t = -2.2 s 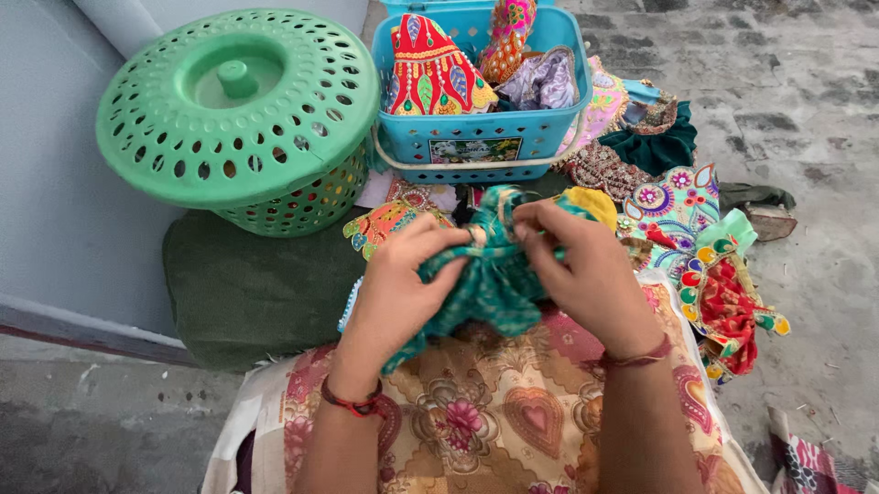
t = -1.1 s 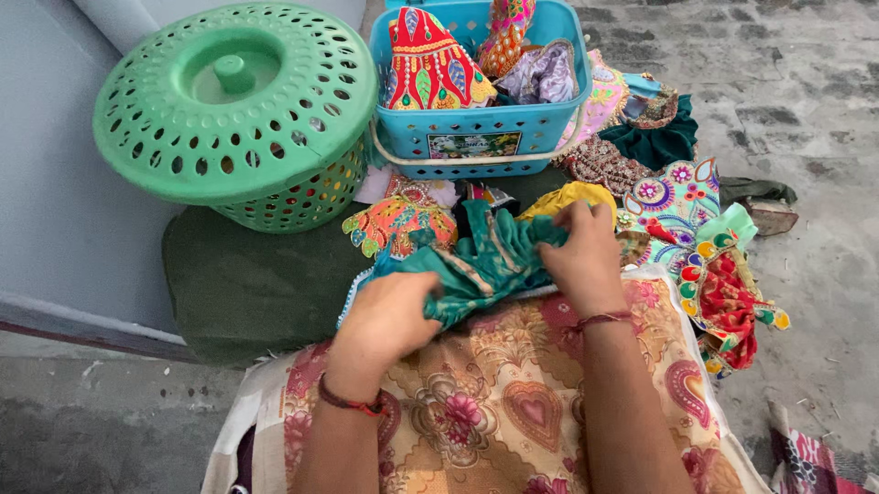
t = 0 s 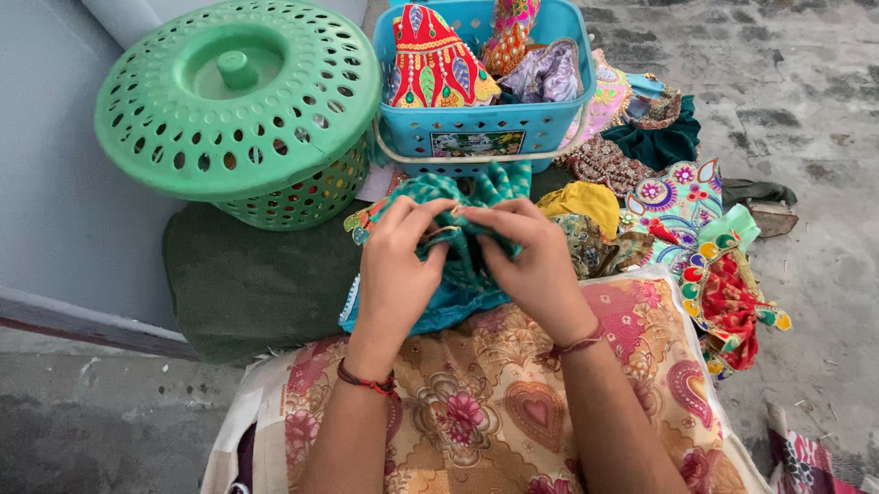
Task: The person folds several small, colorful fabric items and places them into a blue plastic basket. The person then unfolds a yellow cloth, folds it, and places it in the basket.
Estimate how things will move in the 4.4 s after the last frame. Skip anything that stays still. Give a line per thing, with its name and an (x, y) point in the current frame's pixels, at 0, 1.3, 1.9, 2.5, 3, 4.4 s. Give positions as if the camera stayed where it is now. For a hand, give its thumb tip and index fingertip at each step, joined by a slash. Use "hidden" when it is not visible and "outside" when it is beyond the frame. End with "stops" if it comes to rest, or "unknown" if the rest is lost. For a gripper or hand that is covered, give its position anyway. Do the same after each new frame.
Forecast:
teal cloth with gold pattern: (464, 220) (455, 241) (464, 269) (491, 226) (482, 214) (444, 225)
left hand: (444, 243)/(450, 202) (410, 245)/(399, 222) (411, 217)/(406, 192) (474, 267)/(471, 174) (480, 262)/(468, 167) (426, 208)/(387, 191)
right hand: (484, 241)/(466, 210) (481, 251)/(490, 218) (498, 256)/(492, 227) (484, 277)/(485, 205) (502, 257)/(477, 227) (546, 217)/(548, 165)

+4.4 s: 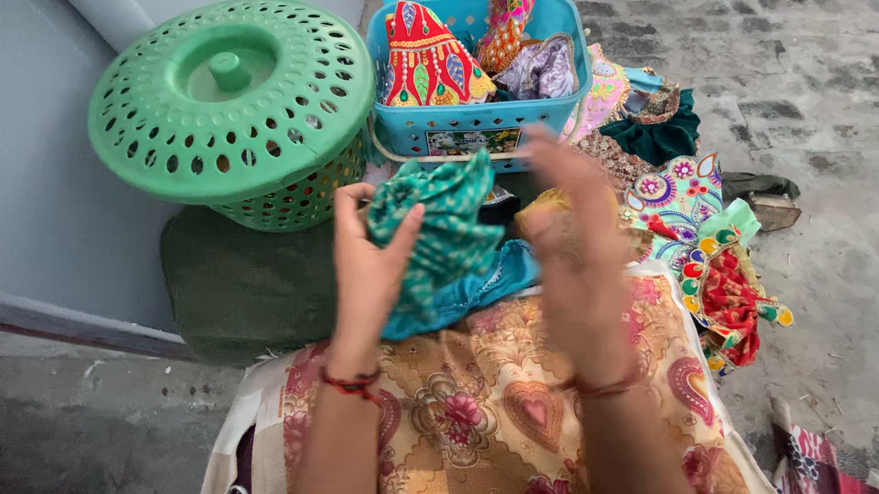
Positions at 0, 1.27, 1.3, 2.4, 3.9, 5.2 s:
teal cloth with gold pattern: (437, 226) (462, 185) (456, 185) (433, 240) (500, 44) (505, 46)
small striped dress with black lining: (497, 206) (497, 206) (497, 206) (497, 206) (497, 206) (446, 222)
left hand: (418, 210)/(378, 193) (524, 270)/(514, 184) (518, 267)/(511, 184) (416, 206)/(404, 203) (416, 238)/(414, 236) (390, 218)/(432, 234)
right hand: (535, 218)/(536, 165) (526, 229)/(500, 194) (519, 233)/(495, 198) (474, 243)/(473, 188) (513, 95)/(496, 62) (483, 213)/(473, 205)

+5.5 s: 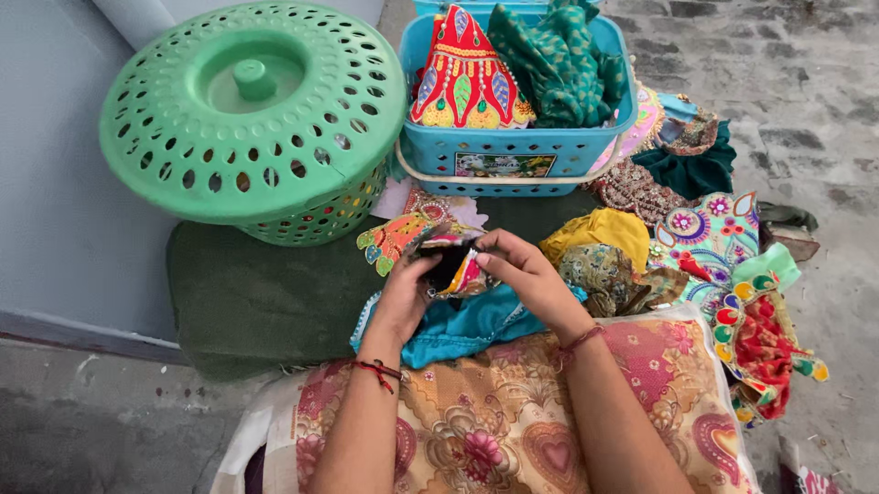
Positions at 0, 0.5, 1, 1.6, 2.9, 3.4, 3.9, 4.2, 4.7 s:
small striped dress with black lining: (456, 266) (485, 264) (485, 257) (478, 261) (500, 255) (499, 255) (441, 234) (450, 226) (474, 224)
left hand: (435, 255)/(443, 233) (458, 251)/(495, 252) (461, 251)/(484, 239) (450, 248)/(451, 233) (468, 248)/(473, 221) (466, 255)/(469, 242) (416, 238)/(410, 232) (456, 242)/(443, 233) (468, 245)/(464, 225)
right hand: (482, 260)/(477, 254) (502, 232)/(515, 223) (509, 224)/(511, 228) (487, 251)/(486, 239) (507, 249)/(498, 235) (500, 254)/(493, 235) (514, 226)/(513, 215) (483, 245)/(470, 213) (481, 258)/(483, 204)

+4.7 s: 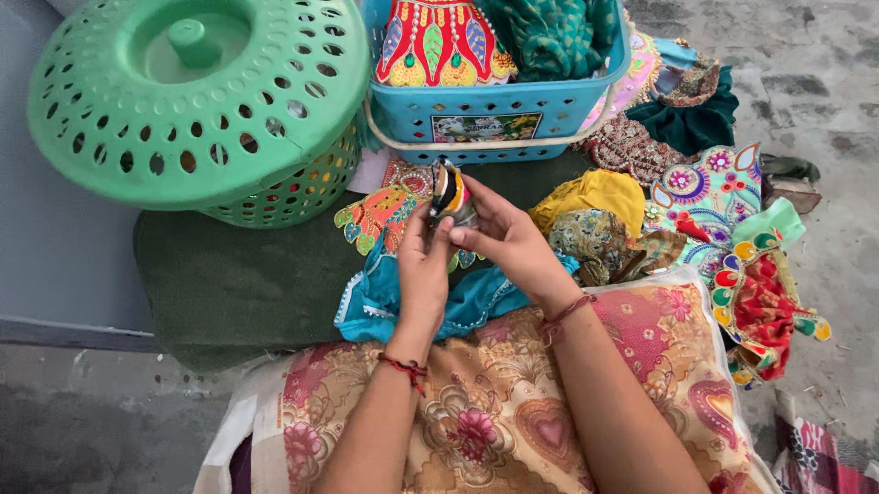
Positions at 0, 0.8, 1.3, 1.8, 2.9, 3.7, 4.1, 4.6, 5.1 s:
small striped dress with black lining: (450, 199) (442, 220) (441, 224) (578, 96) (545, 60) stops
small orange dress with leaf border: (389, 220) (389, 220) (389, 220) (389, 220) (389, 220) (452, 238) (452, 240) (458, 256) (463, 242)
left hand: (445, 222)/(441, 200) (459, 232)/(449, 211) (429, 220)/(413, 209) (427, 224)/(424, 217) (362, 223)/(360, 218) (394, 211)/(444, 214) (431, 227)/(437, 217) (425, 250)/(419, 236) (401, 213)/(452, 222)
right hand: (458, 235)/(459, 177) (462, 251)/(459, 225) (460, 240)/(460, 227) (592, 103)/(605, 105) (454, 155)/(460, 145) (502, 245)/(476, 233) (496, 224)/(515, 159) (502, 233)/(485, 218) (509, 226)/(503, 224)

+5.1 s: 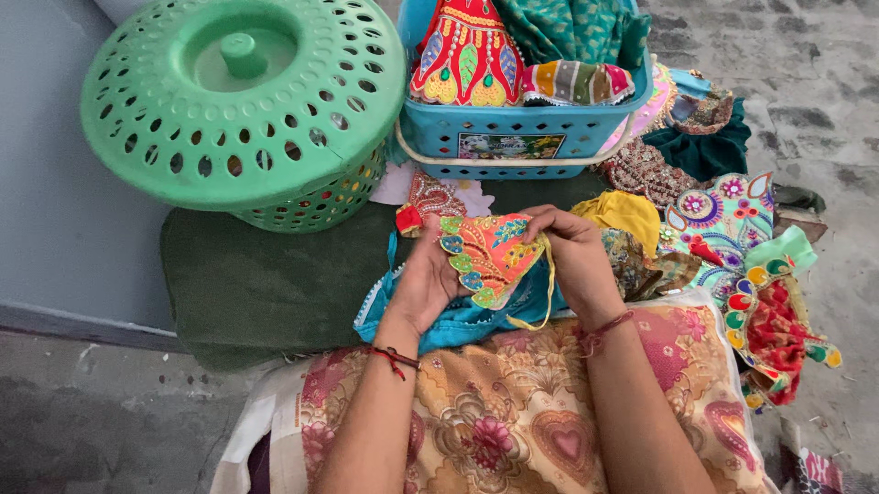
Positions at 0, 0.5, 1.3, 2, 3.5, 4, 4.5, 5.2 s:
small orange dress with leaf border: (492, 255) (478, 250) (484, 247) (489, 252) (493, 250) (486, 222) (466, 231) (472, 242)
left hand: (429, 225)/(477, 235) (456, 236)/(458, 225) (489, 249)/(479, 208) (486, 253)/(493, 232) (476, 240)/(479, 224) (492, 237)/(501, 233) (455, 243)/(462, 218) (460, 237)/(456, 217)
right hand: (533, 241)/(529, 239) (524, 229)/(517, 201) (513, 236)/(500, 220) (513, 230)/(502, 216) (502, 245)/(503, 229) (516, 228)/(519, 216) (473, 289)/(467, 280) (495, 249)/(508, 204)

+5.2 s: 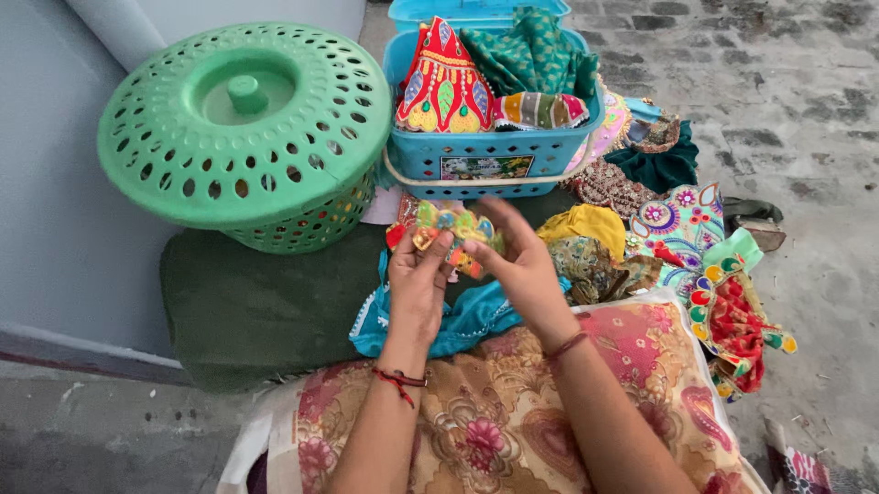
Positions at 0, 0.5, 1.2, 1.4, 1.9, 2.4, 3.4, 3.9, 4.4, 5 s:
small orange dress with leaf border: (453, 236) (557, 66) (514, 129) (539, 113) stops
red beaded dress with pale pink lining: (404, 220) (404, 220) (404, 220) (404, 220) (433, 217) (431, 211) (508, 202) (461, 266) (466, 266) (454, 256)
left hand: (444, 238)/(440, 222) (419, 234)/(420, 224) (361, 235)/(361, 227) (356, 243)/(353, 236) (371, 237)/(381, 230) (405, 221)/(434, 202) (440, 240)/(462, 226) (410, 244)/(425, 220) (389, 232)/(411, 206) (381, 239)/(404, 209)
right hand: (473, 244)/(483, 206) (578, 95)/(570, 74) (505, 167)/(491, 154) (475, 170)/(486, 136) (462, 206)/(459, 201) (485, 251)/(481, 220) (581, 215)/(579, 203) (543, 294)/(530, 268) (537, 233)/(537, 198) (526, 245)/(528, 229)

